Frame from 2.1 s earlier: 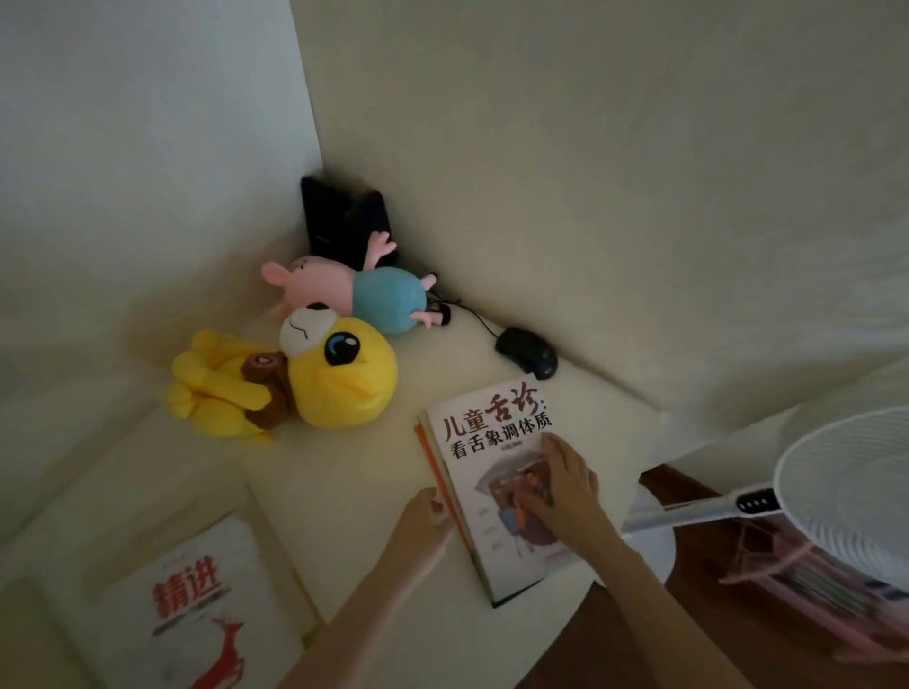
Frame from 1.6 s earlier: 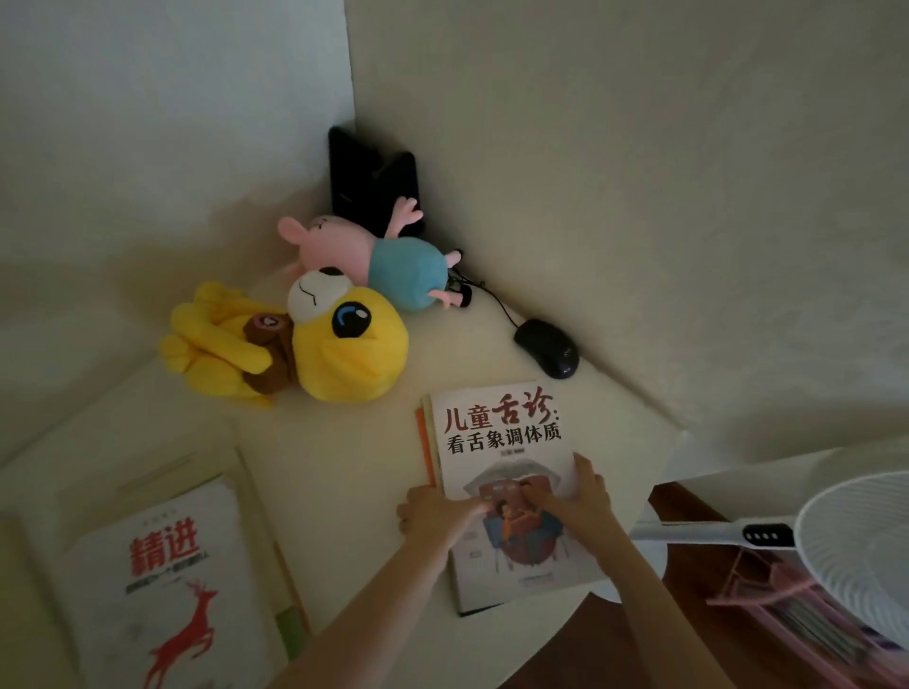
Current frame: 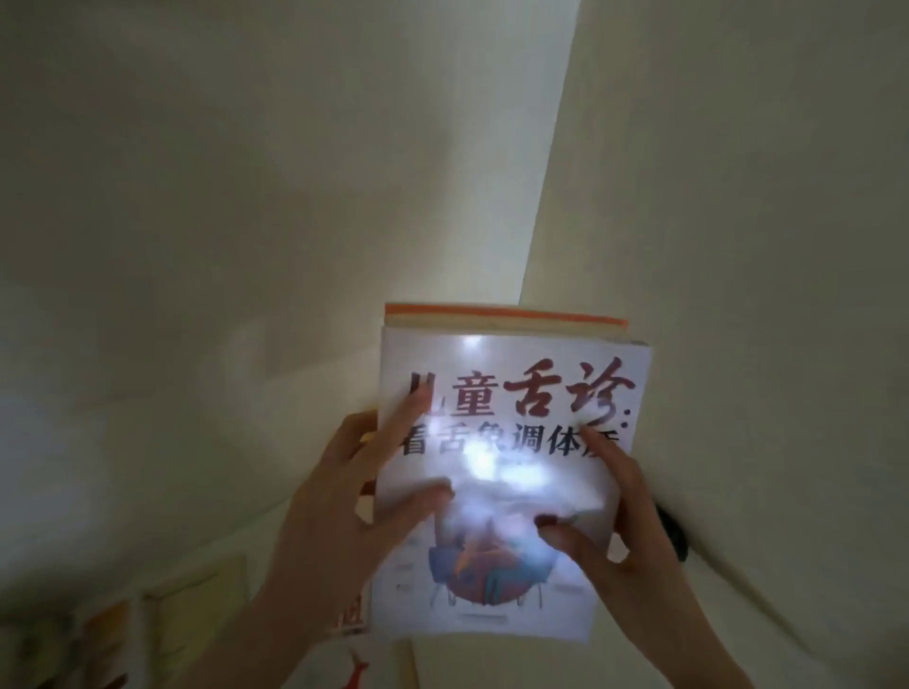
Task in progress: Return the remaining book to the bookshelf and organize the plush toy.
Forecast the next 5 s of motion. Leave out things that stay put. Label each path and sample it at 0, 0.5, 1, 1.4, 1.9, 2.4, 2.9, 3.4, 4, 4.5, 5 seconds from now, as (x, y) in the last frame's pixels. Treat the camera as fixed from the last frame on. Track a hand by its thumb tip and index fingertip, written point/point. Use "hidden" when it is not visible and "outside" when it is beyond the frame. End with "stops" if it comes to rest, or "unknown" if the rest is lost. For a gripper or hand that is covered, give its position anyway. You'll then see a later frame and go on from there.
cream and green paperback: (405, 688) (405, 688) (405, 688) (405, 688) (405, 688) (405, 688) (405, 688) (405, 688) (405, 688) (394, 683) (383, 677)

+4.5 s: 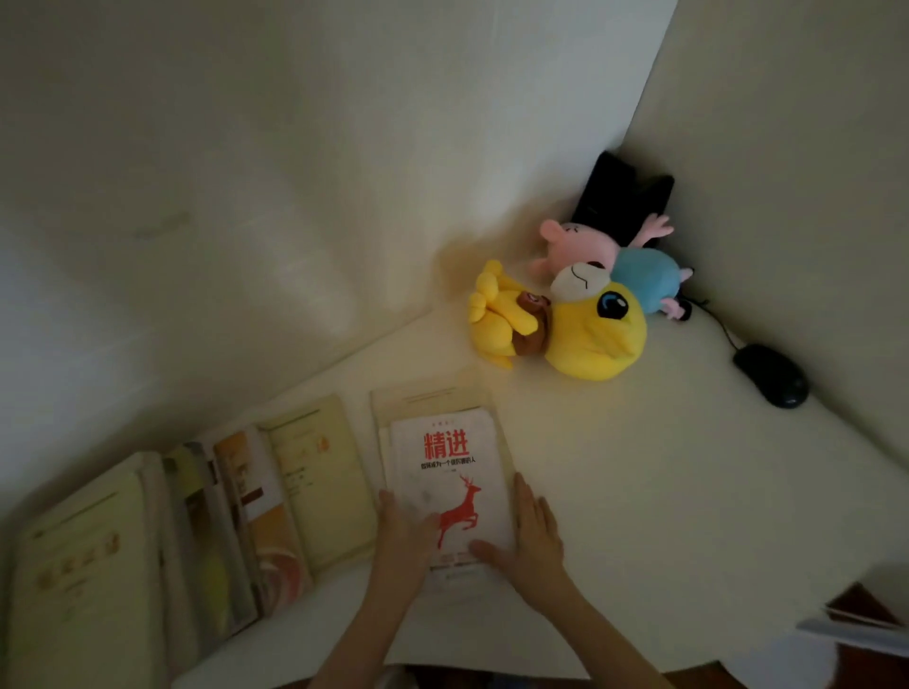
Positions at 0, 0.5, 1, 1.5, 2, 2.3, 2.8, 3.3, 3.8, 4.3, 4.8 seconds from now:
small book bundle with red deer cover: (452, 490) (469, 488) (549, 497) (532, 475) (459, 456) (473, 464) (490, 481) (477, 487) (486, 519) (486, 518) (605, 501)
cream and green paperback: (509, 539) (498, 516) (491, 501) (470, 492) (388, 422) (399, 418) (489, 440) (451, 376) (464, 499) stops
cream reader with red title: (426, 398) (426, 398) (426, 398) (424, 466) (448, 546) (445, 360) (484, 414) (449, 359) hidden hidden hidden
left hand: (436, 515)/(411, 485) (442, 516)/(401, 478) (491, 511)/(501, 503) (416, 448)/(381, 461) (439, 447)/(397, 450) (445, 481)/(405, 450) (454, 505)/(413, 452) (448, 452)/(401, 422) (412, 481)/(395, 452) (429, 482)/(407, 451) (547, 467)/(533, 430)
right hand: (452, 540)/(527, 470) (476, 518)/(527, 465) (560, 533)/(580, 486) (539, 508)/(557, 472) (464, 495)/(485, 444) (476, 461)/(478, 435) (481, 499)/(500, 445) (482, 466)/(511, 433) (487, 486)/(525, 437) (484, 492)/(519, 462) (587, 471)/(635, 455)

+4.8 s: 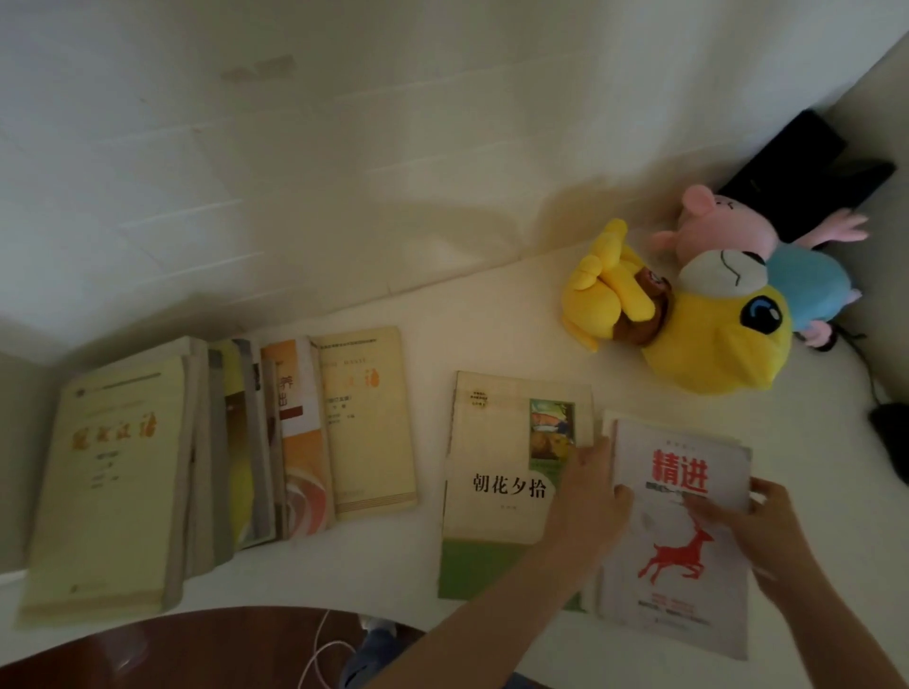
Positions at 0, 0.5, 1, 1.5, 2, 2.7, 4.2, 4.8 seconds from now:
small book bundle with red deer cover: (676, 537) (695, 528) stops
yellow Modern Chinese textbook, volume two: (365, 422) (365, 422) (365, 422) (350, 420) (504, 480) (526, 498) (508, 613) hidden
orange and white textbook: (298, 436) (298, 436) (298, 436) (297, 423) (303, 433) (303, 433) (501, 483) (532, 498)
left hand: (621, 480)/(612, 432) (390, 443)/(400, 407) (276, 448)/(279, 408) (290, 464)/(296, 422) (378, 455)/(377, 428) (457, 515)/(461, 481) (309, 483)/(300, 438) (458, 504)/(438, 455)
right hand: (664, 497)/(715, 490) (577, 452)/(603, 409) (359, 428)/(408, 395) (358, 409)/(384, 395) (522, 467)/(552, 433) (560, 497)/(584, 473) (543, 511)/(574, 493) (590, 529)/(602, 522)

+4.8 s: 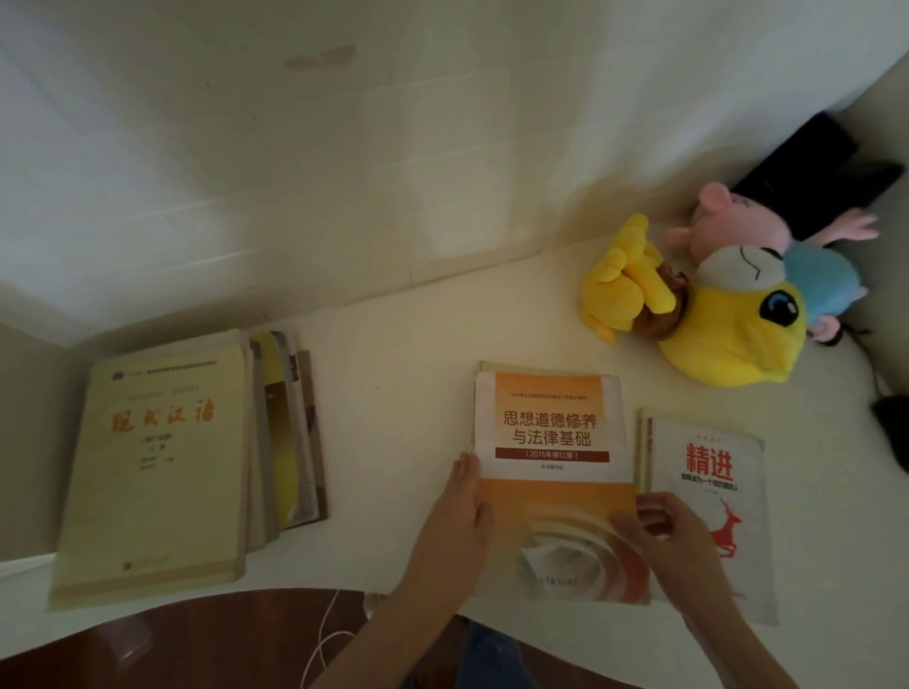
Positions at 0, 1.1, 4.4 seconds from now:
brown book with portrait cover: (313, 433) (298, 429) (719, 522)
yellow Modern Chinese textbook, volume one: (153, 469) (171, 466) (288, 459)
book bundle with white education textbook cover: (266, 440) (279, 442) (375, 433)
left hand: (490, 488)/(467, 441) (124, 436)/(105, 446) (256, 416)/(268, 425)
right hand: (613, 513)/(625, 506) (279, 432)/(325, 431) (369, 429)/(398, 390)

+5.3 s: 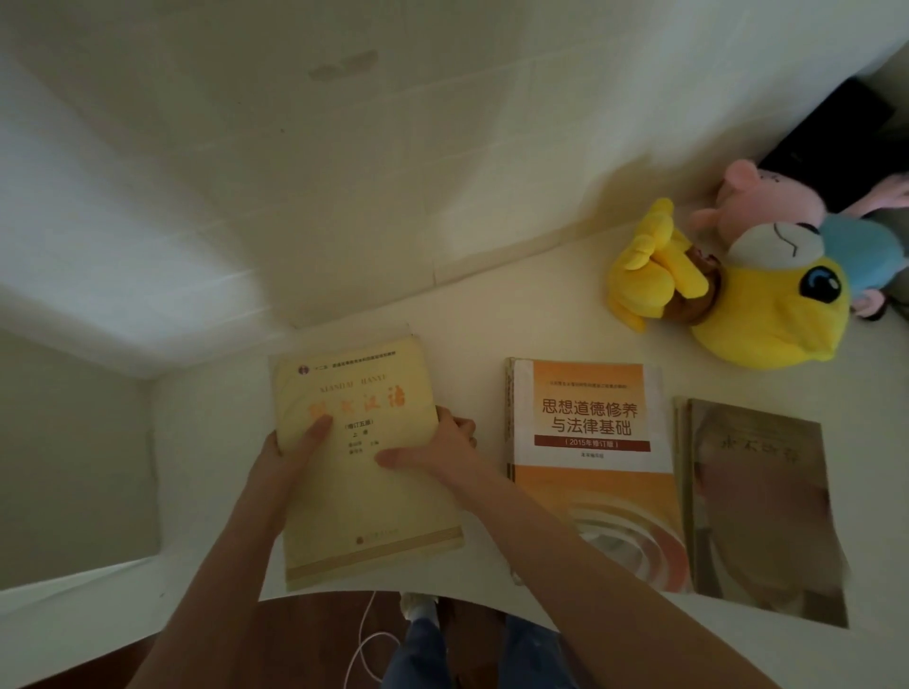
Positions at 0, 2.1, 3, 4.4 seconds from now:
yellow Modern Chinese textbook, volume one: (365, 457) (388, 458) (639, 488) (641, 480)
book bundle with white education textbook cover: hidden (363, 347) (529, 487) (537, 467)
left hand: (331, 409)/(309, 424) (381, 486)/(337, 416) (566, 429)/(532, 412) (569, 634)/(530, 454)
right hand: (376, 457)/(423, 409) (423, 469)/(450, 372) (667, 468)/(666, 445) (687, 408)/(670, 401)

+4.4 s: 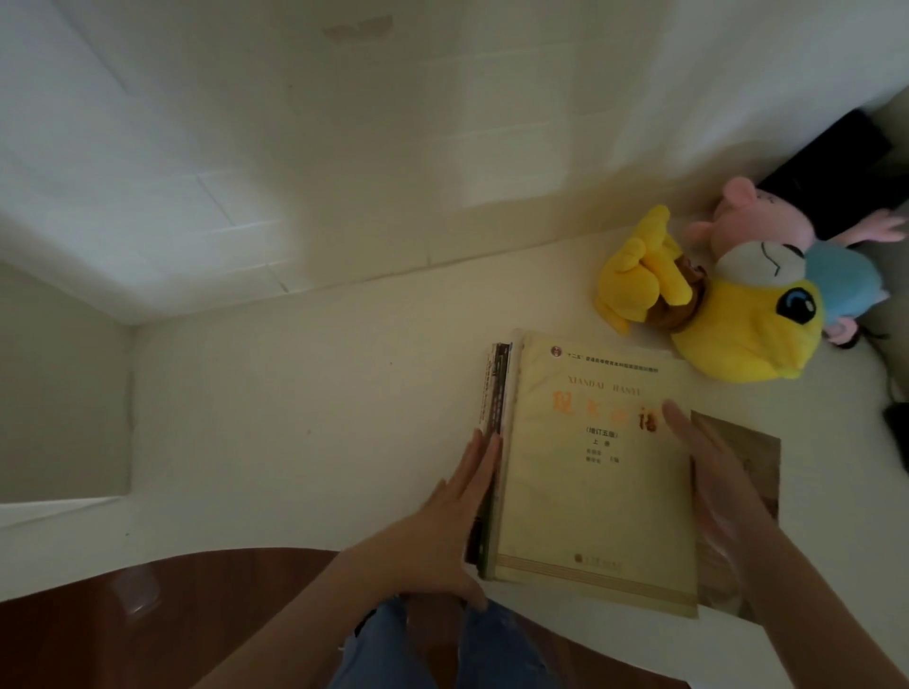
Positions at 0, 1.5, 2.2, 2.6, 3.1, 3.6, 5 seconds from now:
yellow Modern Chinese textbook, volume one: (599, 469) (585, 462) (581, 464) (553, 462) (380, 414) stops
book bundle with white education textbook cover: (504, 448) hidden hidden hidden (374, 521) (359, 513) (359, 513)
left hand: (514, 605)/(498, 434) (532, 430)/(479, 408) (531, 407)/(512, 412) (488, 416)/(491, 422) (330, 384)/(345, 407) (327, 347)/(291, 320) (359, 408)/(304, 368)
right hand: (652, 406)/(640, 401) (629, 407)/(625, 401) (612, 441)/(602, 429) (582, 421)/(605, 398) (398, 378)/(422, 375) (473, 382)/(524, 344) (607, 465)/(622, 450)

